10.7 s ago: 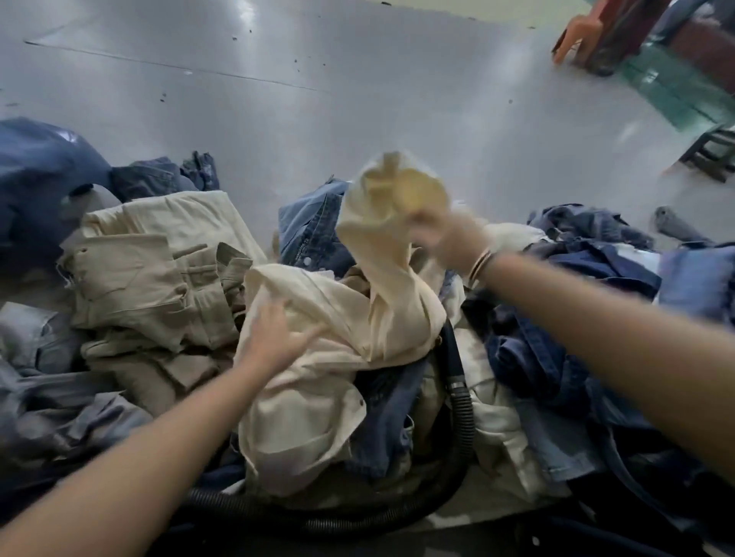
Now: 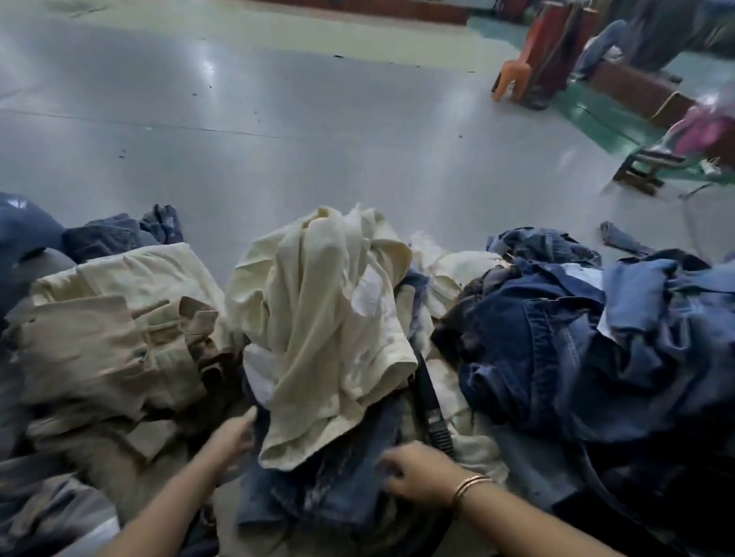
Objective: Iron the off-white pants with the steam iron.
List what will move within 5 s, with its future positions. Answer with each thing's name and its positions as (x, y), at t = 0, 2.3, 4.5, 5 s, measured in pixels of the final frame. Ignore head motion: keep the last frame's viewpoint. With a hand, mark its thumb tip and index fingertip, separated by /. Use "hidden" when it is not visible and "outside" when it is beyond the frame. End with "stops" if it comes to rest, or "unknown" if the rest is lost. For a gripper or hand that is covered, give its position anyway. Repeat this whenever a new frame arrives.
off-white pants: (322, 327) (324, 309) (336, 330) (328, 331)
left hand: (256, 407)/(256, 420) (202, 223)/(237, 235) (202, 347)/(230, 363) (283, 399)/(281, 413)
right hand: (384, 482)/(378, 474) (472, 213)/(434, 231) (472, 400)/(463, 379) (420, 410)/(428, 402)

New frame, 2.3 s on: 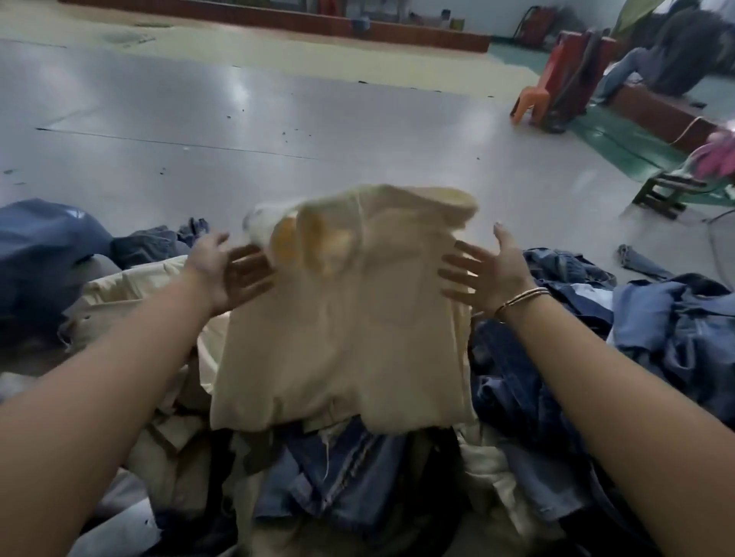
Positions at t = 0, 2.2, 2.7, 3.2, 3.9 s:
off-white pants: (345, 316) (353, 339) (346, 339) (346, 337) (351, 353)
black steam iron with hose: (435, 397) (435, 397) (434, 390) (495, 383) (493, 388)
left hand: (244, 236)/(272, 247) (231, 348)/(255, 365) (302, 401)/(298, 414) (332, 388)/(336, 398) (351, 445)/(350, 440)
right hand: (481, 233)/(446, 248) (481, 410)/(473, 390) (431, 418)/(438, 411) (502, 440)/(514, 431) (482, 429)/(491, 435)

